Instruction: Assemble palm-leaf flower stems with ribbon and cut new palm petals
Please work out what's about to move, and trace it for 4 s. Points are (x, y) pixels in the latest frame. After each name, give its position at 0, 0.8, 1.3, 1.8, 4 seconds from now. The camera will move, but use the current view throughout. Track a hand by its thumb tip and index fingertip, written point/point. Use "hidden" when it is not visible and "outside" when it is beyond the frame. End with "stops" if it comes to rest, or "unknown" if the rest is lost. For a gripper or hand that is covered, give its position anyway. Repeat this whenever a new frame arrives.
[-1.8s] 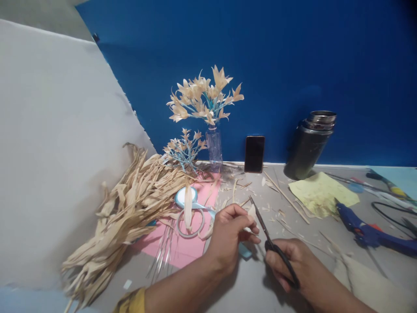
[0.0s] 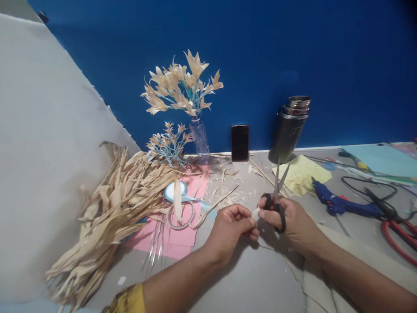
black-handled scissors: (275, 196) (258, 217) (259, 226) (267, 199) hidden
small pale palm-leaf petal: (255, 214) (241, 209) (241, 213) (248, 208) hidden
left hand: (259, 220)/(251, 218) (241, 211)/(237, 210) (239, 215)/(237, 213) (244, 211)/(241, 211) (220, 225)/(221, 232)
right hand: (258, 210)/(260, 206) (254, 233)/(265, 247) (261, 245)/(280, 256) (253, 219)/(257, 217) unknown

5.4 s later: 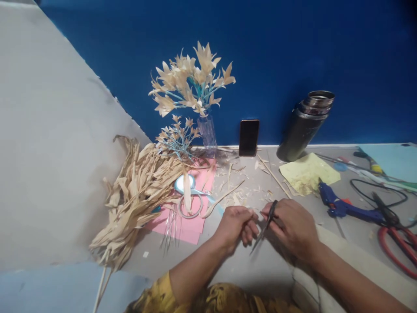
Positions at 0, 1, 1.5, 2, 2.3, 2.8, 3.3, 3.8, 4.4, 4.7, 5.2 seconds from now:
black-handled scissors: (266, 225) (258, 228) (268, 201) (278, 198) (273, 203) (259, 210) (256, 213) (253, 217) stops
small pale palm-leaf petal: (255, 216) (239, 213) (249, 218) (256, 212) (253, 209) (245, 205) (241, 203) (241, 200) (240, 201) stops
left hand: (257, 210)/(260, 221) (241, 214)/(243, 221) (253, 224)/(252, 207) (256, 215)/(253, 219) (258, 213)/(253, 217) (248, 208)/(241, 211) (245, 208)/(241, 211) (245, 207)/(239, 208) (244, 208)/(237, 209) (243, 208)/(237, 208) (239, 206)/(233, 206)
right hand: (267, 215)/(264, 218) (253, 238)/(269, 243) (256, 218)/(258, 212) (262, 211)/(265, 208) (257, 214)/(262, 211) (253, 217)/(257, 231) (253, 224)/(255, 237) (250, 227)/(256, 241) (248, 230)/(257, 241) (246, 230)/(260, 241) (248, 227)/(264, 242)

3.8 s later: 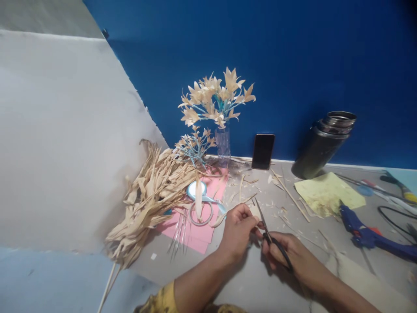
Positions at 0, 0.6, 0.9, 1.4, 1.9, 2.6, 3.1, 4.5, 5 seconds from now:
black-handled scissors: (267, 232) (266, 234) (267, 233) (268, 232) (271, 244) (270, 246) (269, 248) (272, 229) (271, 229)
small pale palm-leaf petal: (255, 212) (254, 213) (253, 213) (251, 212) (252, 220) (249, 224) (247, 225) (259, 211) (260, 208)
left hand: (259, 220)/(252, 221) (257, 221)/(251, 221) (257, 220)/(250, 220) (253, 219)/(246, 217) (253, 222)/(248, 222) (249, 224)/(243, 221) (247, 224)/(240, 223) (261, 215)/(254, 209) (264, 213)/(254, 213)
right hand: (263, 241)/(269, 259) (261, 245)/(269, 259) (259, 245)/(274, 260) (261, 242)/(277, 262) (275, 254)/(277, 275) (268, 265)/(287, 282) (265, 265)/(292, 286) (273, 234)/(265, 250) (267, 237)/(268, 254)

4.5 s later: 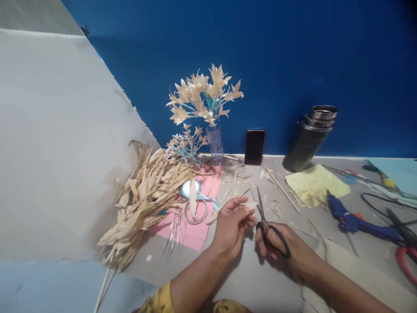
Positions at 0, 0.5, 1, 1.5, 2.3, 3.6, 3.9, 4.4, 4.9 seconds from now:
black-handled scissors: (264, 222) (263, 222) (263, 224) (263, 226) (263, 226) (261, 229) (261, 228) (269, 221) (269, 235)
small pale palm-leaf petal: (251, 206) (252, 203) (252, 204) (250, 204) (251, 204) (249, 208) (250, 208) (252, 209) (249, 215)
left hand: (253, 209)/(247, 204) (255, 207)/(246, 208) (257, 208)/(250, 210) (255, 208)/(248, 213) (256, 206)/(249, 215) (252, 209)/(246, 212) (252, 210)/(246, 213) (252, 211)/(248, 212) (248, 217)/(243, 217)
right hand: (264, 226)/(258, 243) (259, 230)/(261, 247) (255, 235)/(269, 247) (256, 236)/(271, 251) (254, 237)/(271, 250) (255, 243)/(272, 254) (255, 242)/(271, 255) (264, 228)/(270, 247) (269, 250)/(280, 264)

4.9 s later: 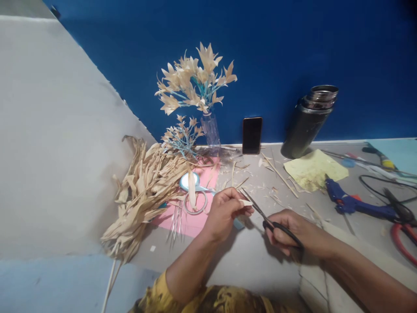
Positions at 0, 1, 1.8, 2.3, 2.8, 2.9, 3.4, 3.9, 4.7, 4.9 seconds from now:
black-handled scissors: (267, 221) (264, 226) (280, 201) (285, 195) (261, 214) (262, 215) (262, 216) (263, 216) (262, 223) (261, 222)
small pale palm-leaf petal: (246, 203) (243, 207) (260, 216) (262, 201) (249, 197) (248, 197) (248, 201) (244, 201) (242, 206) (242, 205)
left hand: (246, 205)/(240, 205) (242, 208)/(239, 206) (261, 216)/(255, 217) (266, 204)/(260, 207) (251, 202)/(245, 202) (252, 203)/(245, 203) (251, 206)/(246, 205) (248, 201)/(242, 200) (244, 210)/(241, 209) (244, 205)/(239, 205)
right hand: (266, 235)/(277, 247) (265, 242)/(285, 251) (264, 218)/(266, 212) (266, 207)/(270, 206) (257, 228)/(269, 236) (257, 229)/(271, 238) (256, 229)/(272, 241) (257, 231)/(269, 239) (263, 243)/(274, 246) (262, 241)/(274, 245)

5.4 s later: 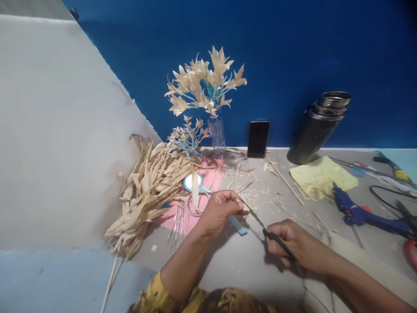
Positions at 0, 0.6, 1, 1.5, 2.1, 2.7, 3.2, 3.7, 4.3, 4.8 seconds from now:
black-handled scissors: (265, 230) (265, 227) (266, 226) (297, 207) (292, 204) (280, 209) (285, 208) (300, 203) (302, 199) (294, 203)
small pale palm-leaf petal: (244, 207) (248, 206) (249, 207) (271, 213) (268, 211) (271, 219) (271, 224) (269, 218) (275, 222) (270, 220)
left hand: (247, 205)/(240, 206) (248, 203)/(242, 204) (251, 205)/(245, 207) (276, 220)/(269, 217) (276, 215)/(270, 221) (267, 220)/(268, 227) (277, 225)/(267, 224) (269, 219)/(264, 222) (274, 223)/(269, 223) (270, 217)/(268, 220)
right hand: (262, 246)/(279, 257) (260, 245)/(276, 253) (262, 238)/(274, 247) (275, 218)/(278, 214) (272, 217)/(278, 211) (274, 224)/(276, 221) (277, 228)/(279, 223) (280, 223)/(283, 217) (286, 220)/(287, 218) (271, 220)/(278, 217)

